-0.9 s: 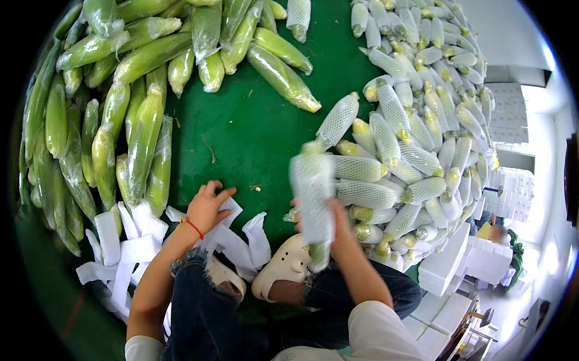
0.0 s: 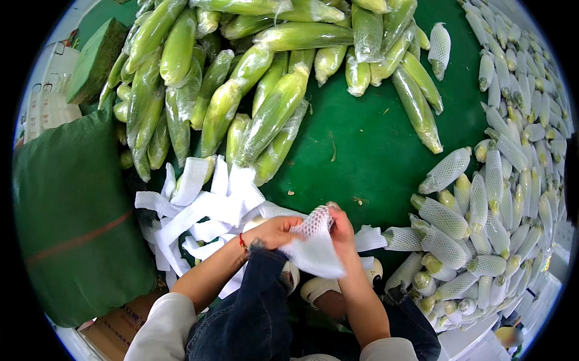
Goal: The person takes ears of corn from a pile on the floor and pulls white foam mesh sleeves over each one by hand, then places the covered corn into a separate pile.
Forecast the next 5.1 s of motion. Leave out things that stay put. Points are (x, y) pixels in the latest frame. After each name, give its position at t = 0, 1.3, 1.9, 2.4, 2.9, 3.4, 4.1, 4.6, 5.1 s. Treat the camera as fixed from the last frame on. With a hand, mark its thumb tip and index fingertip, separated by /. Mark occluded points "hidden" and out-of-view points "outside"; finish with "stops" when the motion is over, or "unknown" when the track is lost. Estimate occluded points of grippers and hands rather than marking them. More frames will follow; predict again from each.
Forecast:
plastic-wrapped ear of corn: (274, 113) (315, 206) (346, 249) (535, 207) hidden hidden hidden hidden hidden
plastic-wrapped ear of corn: (281, 144) (281, 144) (281, 144) (281, 144) (281, 144) (281, 144) (282, 138) (295, 194) (315, 192)
white foam mesh sleeve: (314, 245) (313, 200) (349, 249) (535, 209) hidden hidden hidden hidden hidden
white foam mesh sleeve: hidden hidden hidden (335, 229) (332, 262) (338, 246) (251, 186) (311, 229) (311, 188)
left hand: (303, 231)/(308, 222) (303, 180)/(306, 176) (325, 203)/(331, 186) (311, 213)/(320, 208) (332, 227)/(336, 220) (314, 229)/(314, 228) (250, 184)/(252, 160) (284, 198)/(295, 189) (294, 162)/(297, 159)
right hand: (323, 211)/(321, 208) (332, 190)/(325, 188) (364, 235)/(333, 222) (480, 235)/(468, 213) (342, 234)/(343, 211) (338, 212)/(331, 213) (257, 180)/(278, 153) (312, 211)/(317, 202) (323, 172)/(321, 174)

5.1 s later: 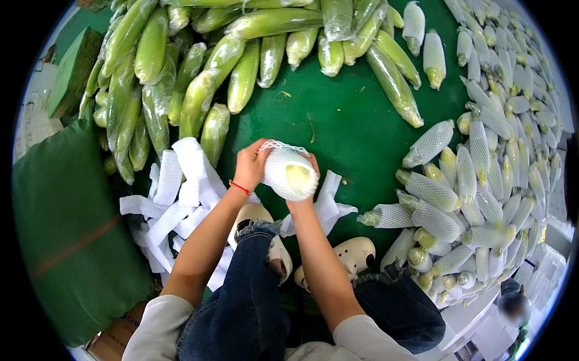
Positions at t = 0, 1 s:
plastic-wrapped ear of corn: (293, 173) (531, 165)
white foam mesh sleeve: (288, 169) (531, 167)
white foam mesh sleeve: (327, 200) (339, 218)
left hand: (271, 147)/(273, 144) (329, 194)/(326, 186)
right hand: (301, 154)/(299, 156) (476, 195)/(461, 174)

